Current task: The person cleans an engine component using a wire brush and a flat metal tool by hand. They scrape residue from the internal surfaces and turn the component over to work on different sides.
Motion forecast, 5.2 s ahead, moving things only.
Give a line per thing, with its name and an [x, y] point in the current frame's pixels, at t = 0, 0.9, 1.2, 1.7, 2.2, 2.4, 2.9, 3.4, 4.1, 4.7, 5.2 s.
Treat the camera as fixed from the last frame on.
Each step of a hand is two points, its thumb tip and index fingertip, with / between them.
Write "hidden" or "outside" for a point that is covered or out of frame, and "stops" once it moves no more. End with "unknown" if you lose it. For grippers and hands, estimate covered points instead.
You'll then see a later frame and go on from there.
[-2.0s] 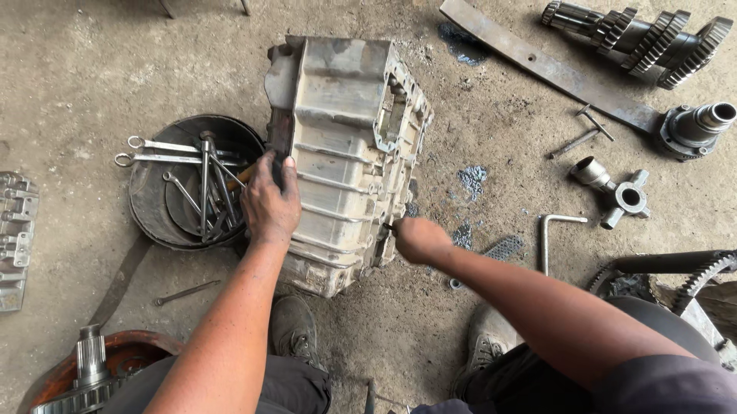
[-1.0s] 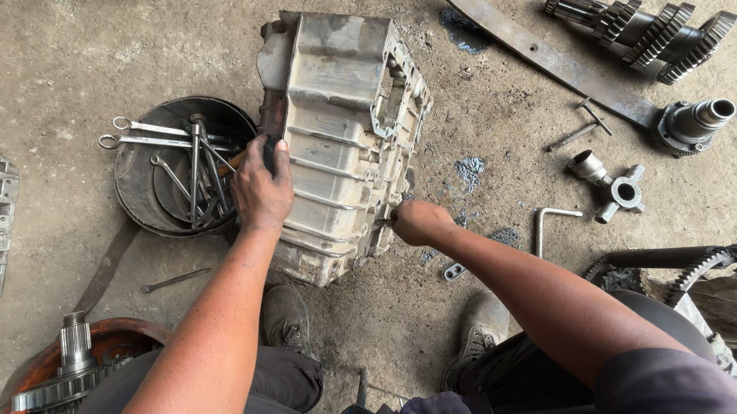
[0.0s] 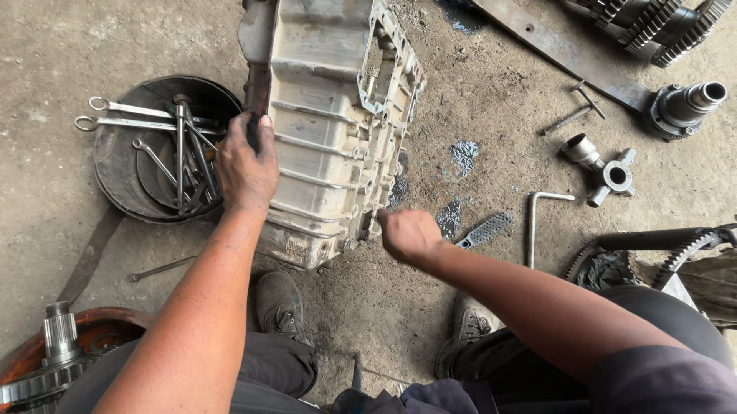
flat metal scraper: [381, 214] [383, 198] [374, 223] [378, 231] [388, 209] [390, 206] [380, 231] [377, 221] [390, 190] [379, 216] [378, 216]
right hand: [392, 216]/[393, 227] [396, 201]/[396, 203] [385, 220]/[390, 229] [383, 219]/[388, 230] [392, 208]/[402, 222] [395, 203]/[397, 215] [388, 222]/[390, 236] [385, 217]/[388, 226] [398, 195]/[406, 208] [388, 205]/[389, 215] [378, 215]/[376, 227]

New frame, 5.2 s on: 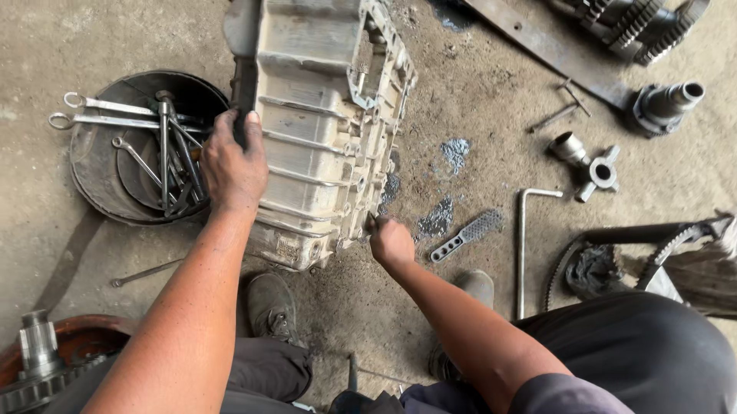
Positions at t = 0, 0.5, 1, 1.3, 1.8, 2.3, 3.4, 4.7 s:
flat metal scraper: [373, 219] [381, 195] [375, 190] [388, 198] [391, 196] [385, 198] [368, 232] [376, 230]
right hand: [374, 218]/[371, 230] [380, 197]/[381, 203] [377, 196]/[380, 202] [386, 196]/[391, 206] [386, 194]/[391, 207] [394, 204]/[395, 218] [365, 231]/[381, 248] [374, 230]/[389, 242]

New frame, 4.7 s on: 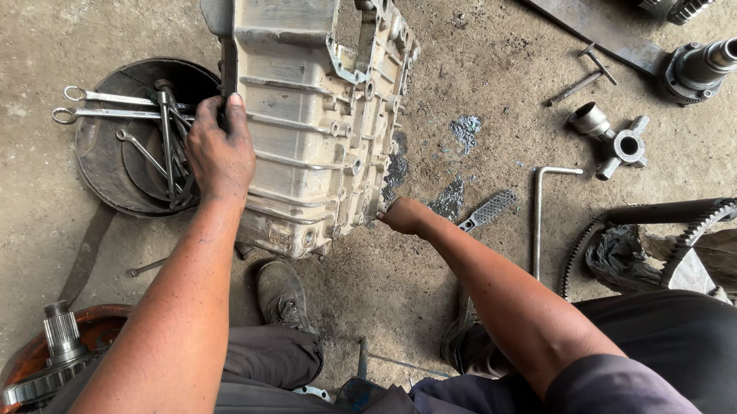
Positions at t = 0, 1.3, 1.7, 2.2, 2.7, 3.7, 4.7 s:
flat metal scraper: [380, 214] [377, 218] [379, 215] [381, 209] [383, 191] [387, 207] [408, 147]
right hand: [378, 214]/[394, 226] [375, 214]/[395, 225] [376, 215]/[395, 229] [382, 210]/[393, 221] [390, 194]/[396, 204] [399, 213]/[394, 214] [414, 158]/[414, 161]

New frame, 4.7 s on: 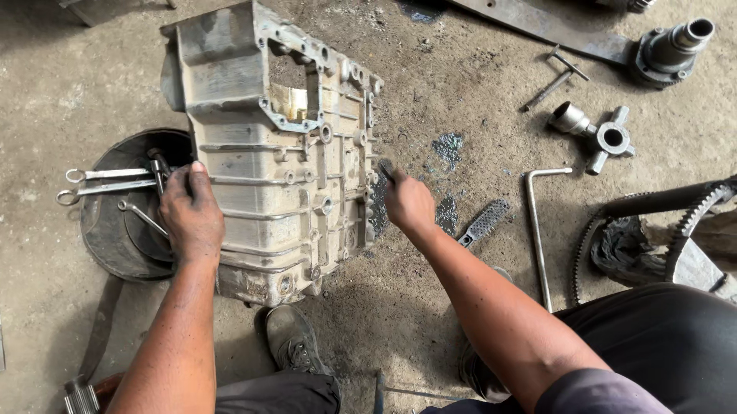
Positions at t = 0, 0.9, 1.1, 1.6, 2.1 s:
flat metal scraper: [386, 174] [369, 171] [374, 159] [365, 136] [362, 135]
left hand: [197, 164]/[199, 171] [203, 165]/[206, 174] [203, 164]/[204, 172] [212, 147]/[199, 161] [247, 136]/[183, 130]
right hand: [393, 184]/[395, 186] [375, 168]/[380, 176] [381, 170]/[381, 175] [382, 143]/[375, 140] [379, 130]/[379, 139]

